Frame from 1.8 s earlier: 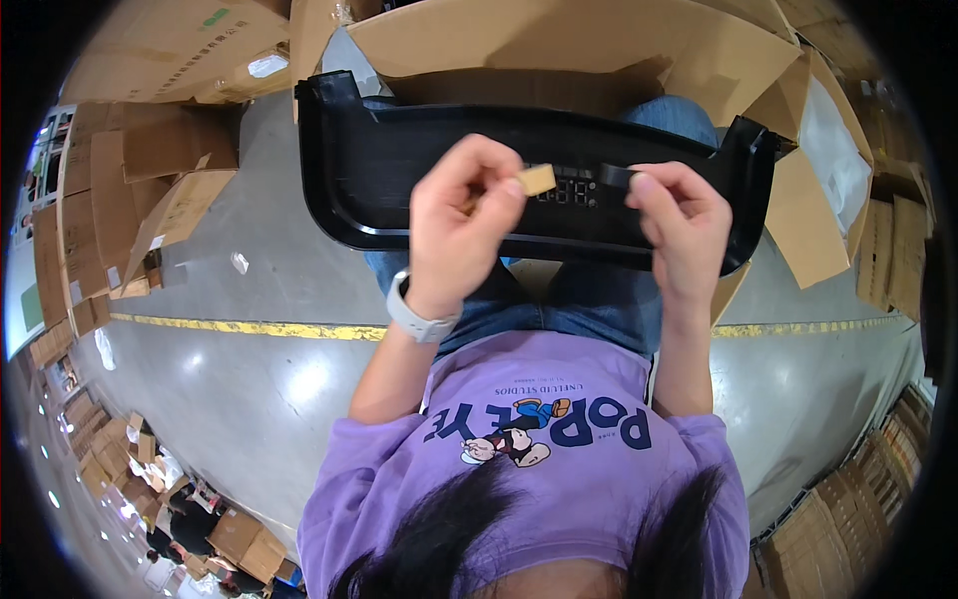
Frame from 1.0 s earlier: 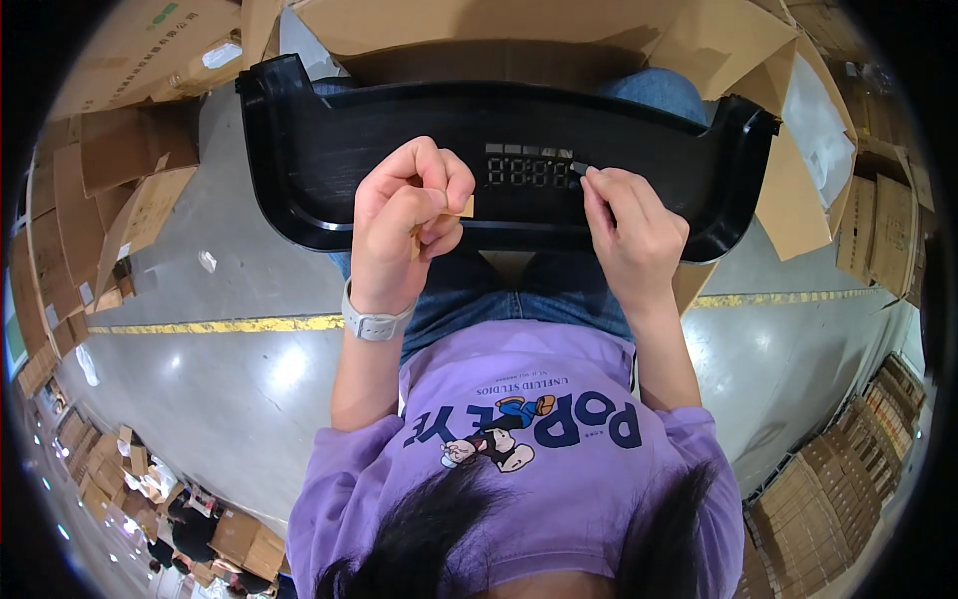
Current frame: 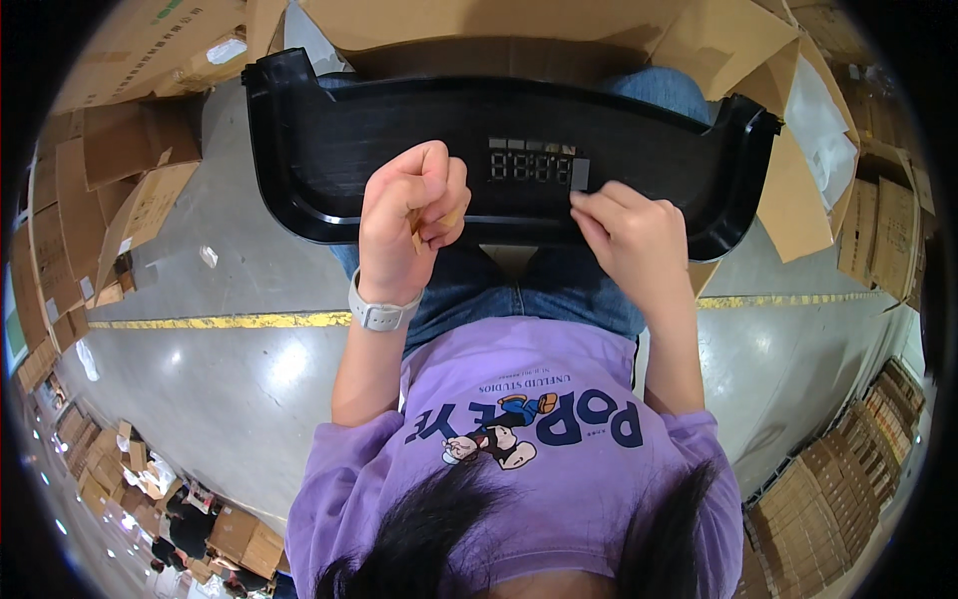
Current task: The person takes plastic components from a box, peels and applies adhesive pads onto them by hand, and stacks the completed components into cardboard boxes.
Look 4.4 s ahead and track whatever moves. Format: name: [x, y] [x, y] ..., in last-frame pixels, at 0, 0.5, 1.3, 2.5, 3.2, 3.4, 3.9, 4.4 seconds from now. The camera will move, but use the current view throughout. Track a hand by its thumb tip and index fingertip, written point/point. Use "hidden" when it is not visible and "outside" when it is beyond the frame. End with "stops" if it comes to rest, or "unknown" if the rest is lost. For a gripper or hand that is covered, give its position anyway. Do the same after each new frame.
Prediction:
black plastic console panel: hidden outside outside outside hidden outside [493, 155] [480, 165]
small black adhesive pad: [579, 174] [580, 194] hidden hidden hidden hidden hidden hidden
bunch of yellow backing papers: [418, 237] hidden hidden hidden hidden hidden hidden [446, 167]
left hand: [433, 176]/[422, 204] [457, 247]/[431, 229] unknown
right hand: [585, 204]/[586, 199] [619, 183]/[617, 148] [677, 122]/[677, 124] [701, 147]/[692, 148] [761, 212]/[774, 199] [829, 387]/[845, 387] [755, 135]/[756, 105] [596, 133]/[577, 96]

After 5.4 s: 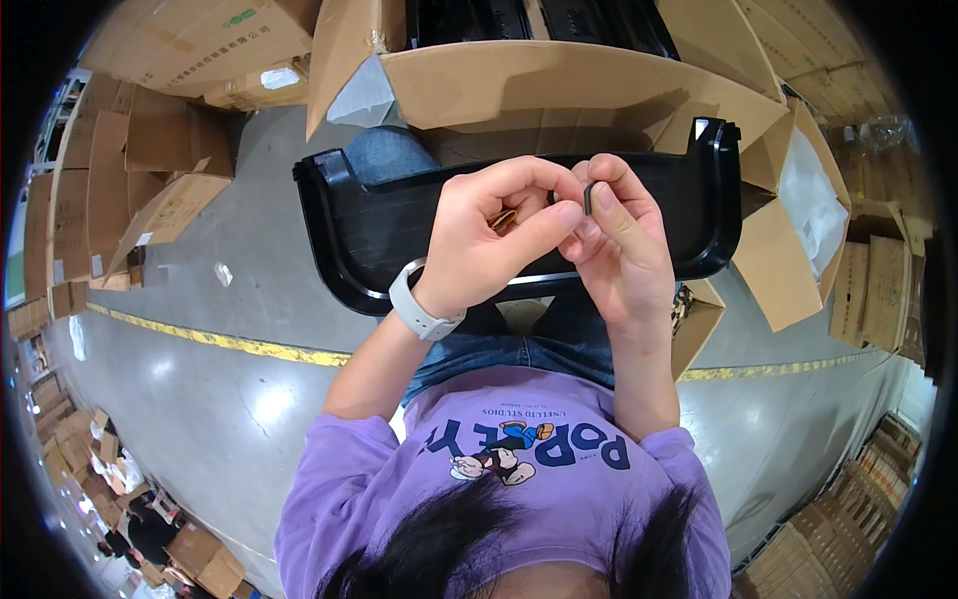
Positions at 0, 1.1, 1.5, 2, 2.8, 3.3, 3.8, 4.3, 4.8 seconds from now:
black plastic console panel: [516, 225] [516, 225] [516, 225] [516, 225] [516, 225] [516, 225] [527, 229] [502, 21] outside
small black adhesive pad: [588, 198] [567, 195] [623, 198] [586, 219] [584, 225] [585, 211] [590, 236] [557, 11] hidden
bunch of yellow backing papers: [503, 220] [501, 214] [448, 205] [427, 216] [435, 220] [435, 236] hidden hidden hidden
left hand: [566, 211]/[571, 194] [549, 206]/[544, 199] [439, 196]/[439, 206] [403, 199]/[415, 213] [414, 201]/[422, 215] [421, 200]/[409, 222] [517, 275]/[506, 258] [426, 130]/[377, 125] outside
right hand: [608, 183]/[590, 165] [571, 207]/[562, 187] [633, 209]/[630, 200] [597, 234]/[600, 230] [597, 246]/[598, 242] [592, 245]/[592, 208] [611, 294]/[613, 284] [760, 185]/[774, 185] [611, 189]/[613, 182]

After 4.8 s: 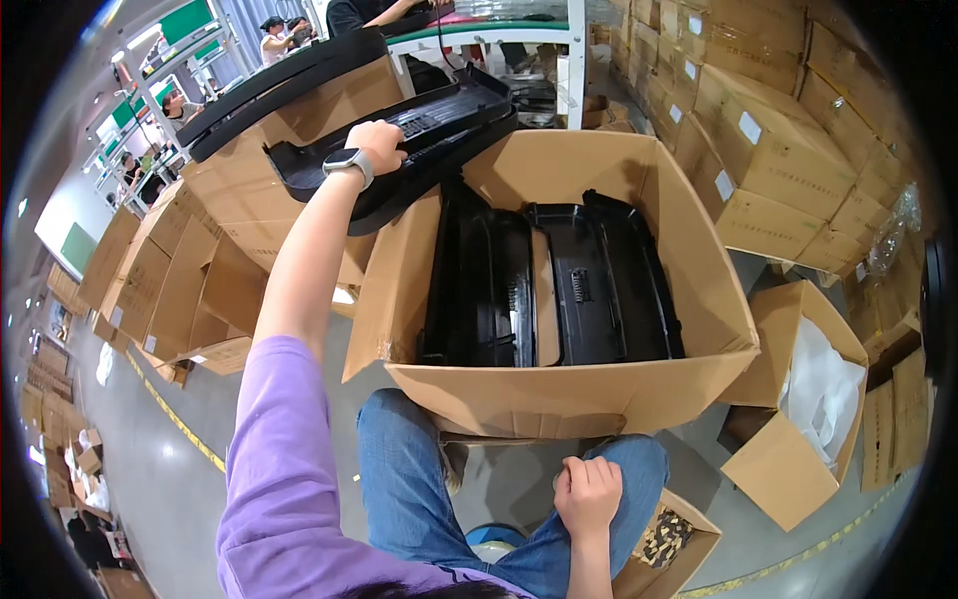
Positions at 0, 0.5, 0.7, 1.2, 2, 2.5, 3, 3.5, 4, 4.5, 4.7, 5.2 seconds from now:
black plastic console panel: [486, 285] [486, 285] [486, 285] [526, 277] [514, 542] [477, 543] [489, 538] [534, 540] [430, 542] stops
small black adhesive pad: hidden hidden hidden hidden hidden hidden hidden [718, 524] [491, 510] [479, 518] [480, 525] [507, 530]
left hand: [403, 155]/[393, 147] [442, 146]/[423, 138] [490, 235]/[469, 231] [501, 231]/[489, 226] [458, 484]/[462, 475] [459, 486]/[452, 472] [471, 487]/[464, 474] [517, 527]/[516, 520] [471, 526]/[476, 520] [470, 531]/[472, 525] [470, 535]/[475, 527] [468, 515]/[463, 516]
right hand: [571, 470]/[570, 466] [554, 450]/[554, 446] [556, 451]/[557, 445] [551, 465]/[551, 459] [641, 524]/[650, 523] [629, 512]/[641, 511] [658, 525]/[652, 529] [715, 522]/[716, 521] [499, 512]/[495, 499] [498, 518]/[483, 515] [491, 523]/[480, 519] [507, 517]/[500, 499]

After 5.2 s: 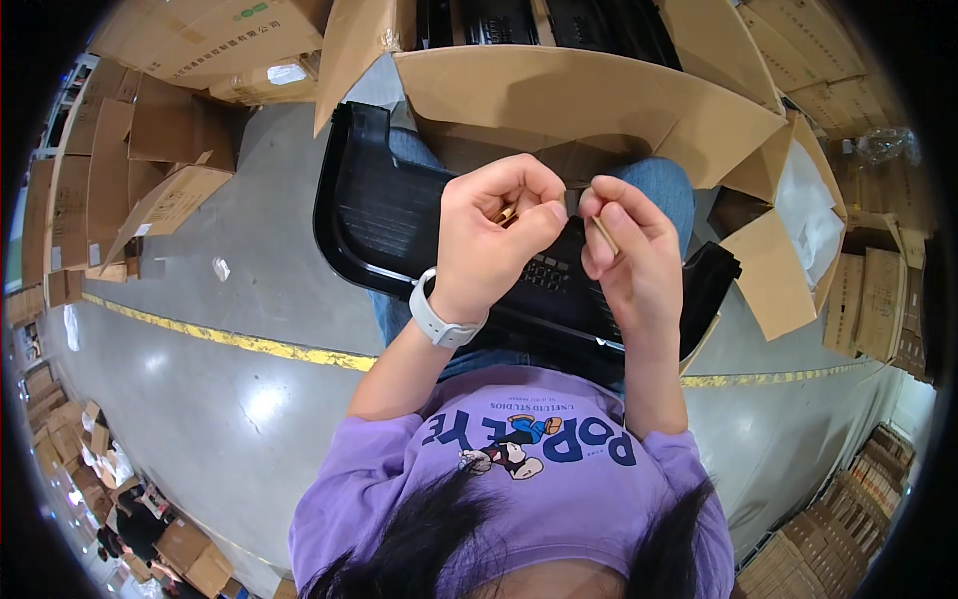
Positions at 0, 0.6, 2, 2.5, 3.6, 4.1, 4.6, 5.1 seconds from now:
black plastic console panel: [516, 258] [516, 258] [516, 258] [516, 258] [506, 277] hidden hidden hidden
small black adhesive pad: [605, 235] [586, 226] [566, 285] [568, 282] [571, 296] hidden hidden hidden
bunch of yellow backing papers: [506, 216] [520, 245] [494, 242] [459, 257] hidden hidden hidden hidden
left hand: [561, 211]/[556, 212] [555, 240]/[549, 238] [474, 235]/[469, 243] [466, 212]/[449, 241] [445, 324]/[408, 308] unknown
right hand: [602, 216]/[591, 191] [599, 234]/[591, 230] [567, 305]/[571, 298] [573, 306]/[572, 298] [791, 288]/[774, 285] [705, 167]/[698, 171] [653, 155]/[654, 163] unknown

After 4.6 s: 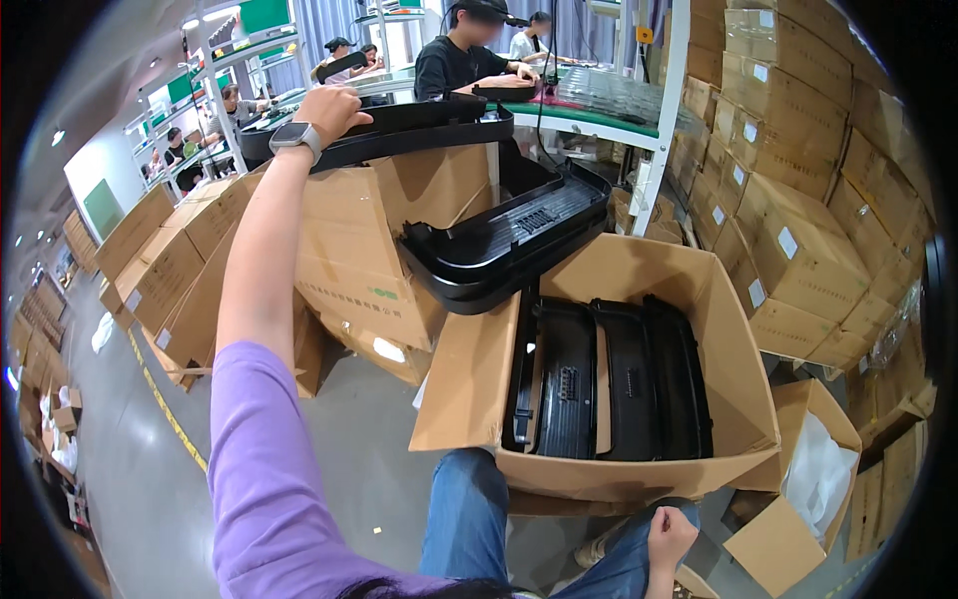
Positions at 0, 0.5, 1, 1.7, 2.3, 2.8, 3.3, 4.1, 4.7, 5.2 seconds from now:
black plastic console panel: [566, 382] [566, 382] [566, 382] [566, 382] [566, 382] [559, 381] [616, 363] [575, 555] [556, 568] [556, 568]
left hand: [371, 117]/[348, 112] [359, 126]/[340, 119] [472, 240]/[463, 241] [540, 381]/[521, 378] [570, 400]/[558, 395] [599, 410]/[576, 407] [643, 350]/[638, 350] [518, 595]/[518, 590] [583, 598]/[579, 596] [580, 588]/[579, 583]

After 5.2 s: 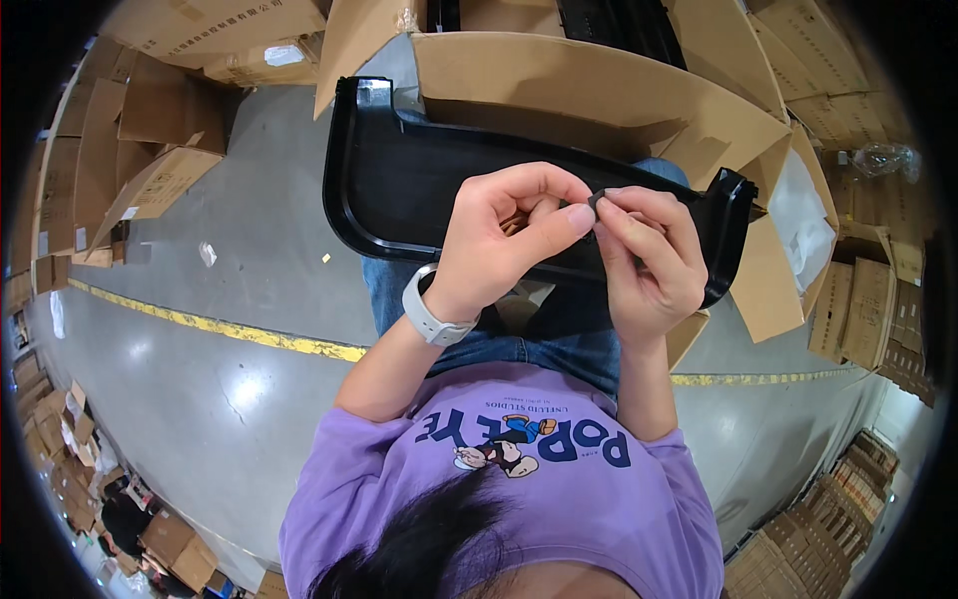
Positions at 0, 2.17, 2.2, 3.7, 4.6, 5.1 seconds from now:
black plastic console panel: [527, 205] [527, 205] [527, 205] [527, 205] [552, 206] outside
small black adhesive pad: [596, 201] [579, 214] [580, 216] [598, 231] [616, 233] outside
bunch of yellow backing papers: [512, 223] [515, 222] [516, 226] [449, 215] hidden hidden
left hand: [588, 214]/[583, 208] [562, 224]/[560, 221] [562, 227]/[558, 224] [441, 193]/[444, 209] [520, 298]/[498, 262] [323, 64]/[270, 66]
right hand: [595, 216]/[604, 204] [582, 230]/[587, 202] [581, 230]/[584, 207] [601, 250]/[604, 250] [639, 298]/[646, 291] [698, 190]/[709, 170]

